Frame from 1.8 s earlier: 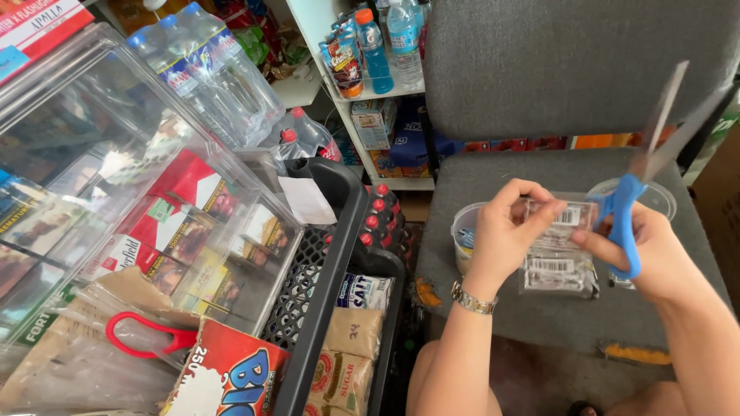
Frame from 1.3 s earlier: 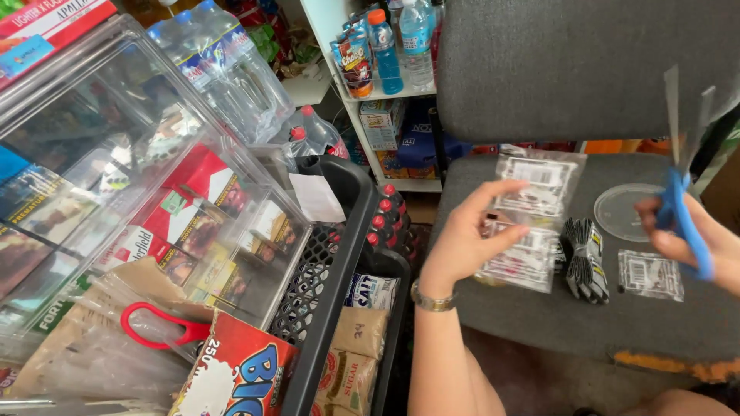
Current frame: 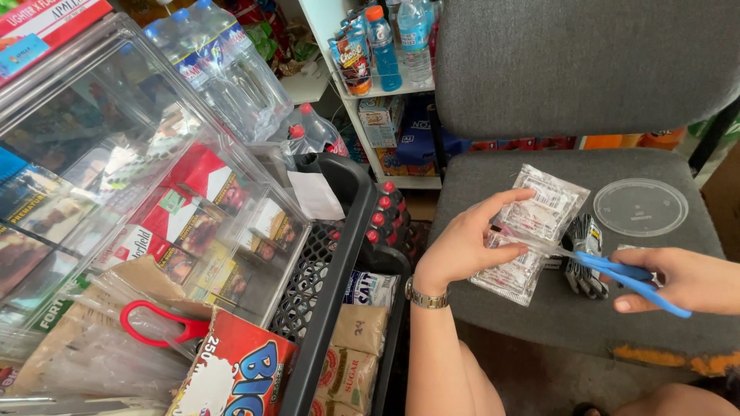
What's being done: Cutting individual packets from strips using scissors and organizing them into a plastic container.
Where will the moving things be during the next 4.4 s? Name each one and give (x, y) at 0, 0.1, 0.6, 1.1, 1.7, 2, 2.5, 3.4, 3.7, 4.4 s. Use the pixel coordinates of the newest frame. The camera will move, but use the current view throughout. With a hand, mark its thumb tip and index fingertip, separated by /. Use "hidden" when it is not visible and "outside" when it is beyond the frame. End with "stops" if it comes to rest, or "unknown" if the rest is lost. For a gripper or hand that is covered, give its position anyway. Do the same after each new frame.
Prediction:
blue-handled scissors: (584, 259) (580, 261) (577, 260) (577, 260) (579, 263) (582, 271) (589, 255) (738, 208) (719, 180) (712, 160)
white sachet strip: (528, 235) (530, 236) (528, 235) (525, 233) (529, 257) (537, 268) (552, 270) (647, 258) stops
left hand: (521, 250)/(533, 194) (523, 252)/(535, 195) (521, 250)/(533, 195) (523, 251)/(532, 197) (538, 259)/(549, 232) (549, 270)/(563, 247) (559, 273)/(577, 243) (562, 227)/(569, 207) (490, 223)/(494, 222) (495, 230)/(508, 234)
right hand: (610, 304)/(607, 290) (607, 304)/(604, 291) (606, 306)/(607, 296) (611, 306)/(613, 304) (604, 310)/(599, 300) (598, 314)/(589, 300) (617, 305)/(618, 295) (701, 223)/(687, 210) (667, 203)/(669, 202) (653, 209)/(653, 208)

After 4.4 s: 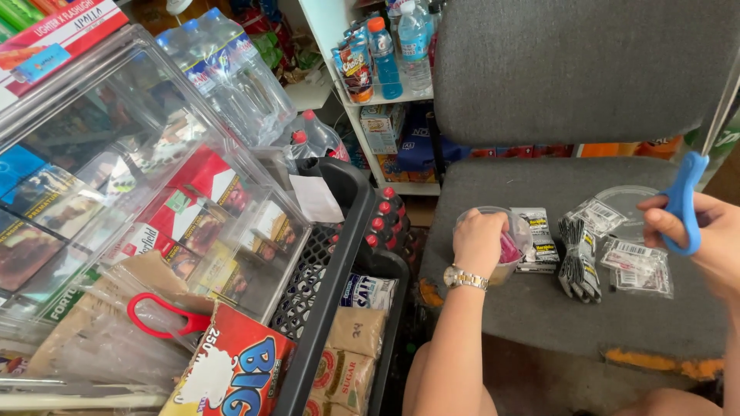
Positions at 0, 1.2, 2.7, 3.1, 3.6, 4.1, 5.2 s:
blue-handled scissors: (697, 162) (648, 172) (569, 258) (572, 258) (567, 257) (560, 256) (551, 263)
pink sachet strip: (508, 246) (569, 211) (512, 235) (515, 232) (509, 229) (515, 231) (512, 240)
left hand: (490, 230)/(503, 234) (545, 207)/(530, 164) (507, 248)/(525, 199) (509, 246)/(524, 197) (504, 243)/(517, 194) (508, 240)/(521, 194) (511, 251)/(521, 218)
right hand: (641, 210)/(642, 208) (564, 217)/(563, 210) (607, 305)/(586, 287) (611, 305)/(589, 287) (605, 302)/(585, 286) (606, 298)/(590, 294) (592, 311)/(573, 304)

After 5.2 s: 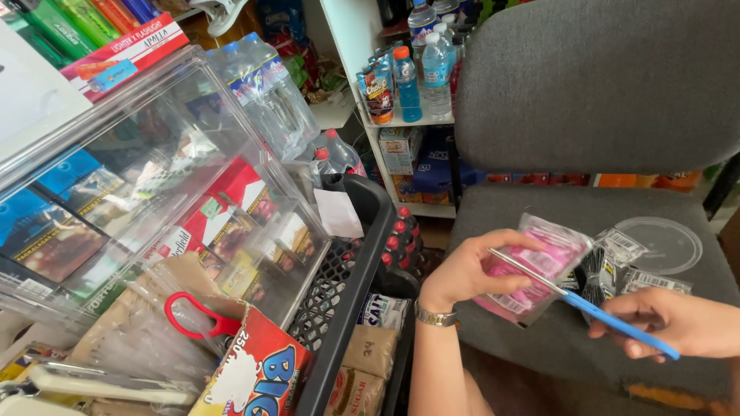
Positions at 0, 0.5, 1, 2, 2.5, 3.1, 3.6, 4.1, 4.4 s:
blue-handled scissors: (568, 296) (570, 282) (620, 217) (720, 210) (641, 262) (580, 283) (576, 286) (572, 286) (569, 285)
pink sachet strip: (532, 270) (549, 278) (584, 260) (622, 280) (522, 221) (539, 248) (536, 250) (525, 253) (524, 253)
left hand: (530, 281)/(541, 249) (544, 289)/(558, 250) (590, 270)/(593, 224) (616, 288)/(608, 232) (514, 246)/(511, 198) (527, 274)/(543, 227) (520, 276)/(536, 231) (516, 274)/(526, 226) (511, 272)/(521, 225)
right hand: (612, 349)/(591, 341) (611, 332)/(593, 326) (602, 281)/(587, 248) (659, 248)/(670, 228) (673, 320)/(629, 272) (607, 337)/(587, 295) (609, 341)/(580, 318) (609, 340)/(597, 330) (612, 338)/(603, 332)

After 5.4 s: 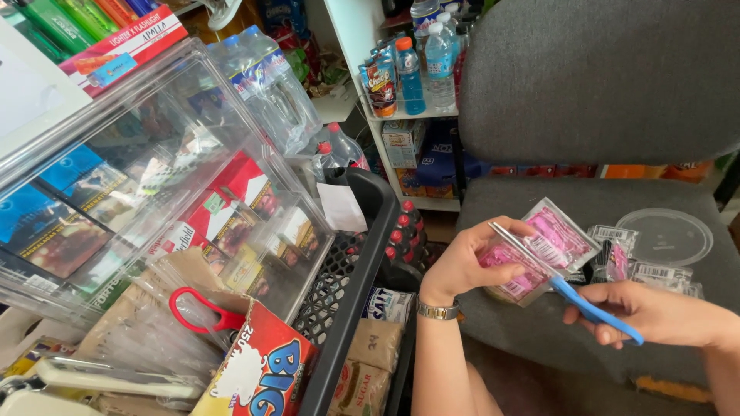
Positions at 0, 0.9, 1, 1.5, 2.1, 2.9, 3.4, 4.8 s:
blue-handled scissors: (557, 281) (737, 204) outside outside (671, 188) (634, 195) (682, 193) (655, 224)
pink sachet strip: (535, 251) (614, 249) (709, 251) (730, 281) (693, 332) stops
pink sachet strip: (524, 257) (524, 257) (524, 257) (524, 257) (533, 270) (517, 235) (593, 287) (539, 229)
left hand: (522, 270)/(531, 237) (548, 257)/(555, 218) (593, 262)/(599, 221) (647, 268)/(642, 245) (535, 258)/(514, 244) (494, 198)/(487, 187) (581, 261)/(587, 227) (542, 246)/(545, 200)
right hand: (585, 336)/(566, 329) (698, 286)/(657, 258) (726, 256)/(693, 229) (703, 241)/(686, 231) (645, 247)/(635, 242) (623, 246)/(583, 234) (656, 242)/(607, 230) (660, 278)/(628, 249)

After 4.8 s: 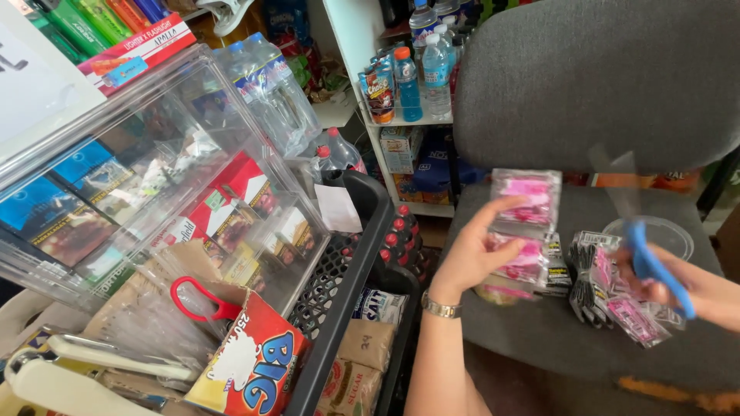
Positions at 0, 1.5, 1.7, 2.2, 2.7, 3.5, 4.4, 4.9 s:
blue-handled scissors: (635, 230) (570, 285) (572, 287) (570, 293) (556, 289) (697, 212) (667, 204) (686, 188)
pink sachet strip: (520, 231) (516, 260) (516, 261) (519, 265) (564, 309) (602, 290) (580, 250) (530, 222)
left hand: (525, 248)/(529, 205) (517, 275)/(529, 231) (511, 271)/(523, 230) (515, 275)/(524, 233) (563, 311)/(587, 270) (620, 282)/(610, 242) (572, 252)/(550, 202) (528, 244)/(528, 202)
right hand: (638, 282)/(611, 255) (603, 335)/(596, 326) (610, 335)/(597, 324) (606, 342)/(588, 331) (592, 341)/(592, 333) (679, 276)/(648, 253) (592, 251)/(599, 251) (644, 238)/(627, 226)

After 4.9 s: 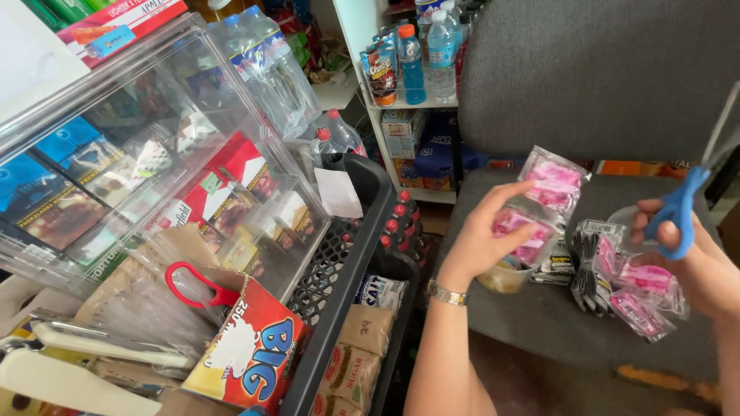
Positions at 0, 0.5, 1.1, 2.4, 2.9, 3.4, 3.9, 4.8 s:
blue-handled scissors: (698, 176) (583, 260) (570, 256) (563, 268) (560, 265) (554, 254) (647, 197) (668, 188)
pink sachet strip: (538, 209) (520, 216) (528, 218) (523, 226) (540, 238) (557, 242) (543, 237) (595, 237)
left hand: (534, 232)/(536, 188) (510, 235)/(517, 195) (520, 241)/(532, 200) (515, 247)/(518, 202) (535, 257)/(545, 223) (543, 258)/(552, 226) (536, 247)/(543, 215) (544, 223)/(542, 200)
right hand: (652, 227)/(634, 214) (616, 309)/(587, 284) (597, 306)/(575, 280) (595, 317)/(577, 313) (584, 311)/(561, 309) (575, 306)/(563, 302) (623, 250)/(589, 220) (610, 241)/(617, 232)

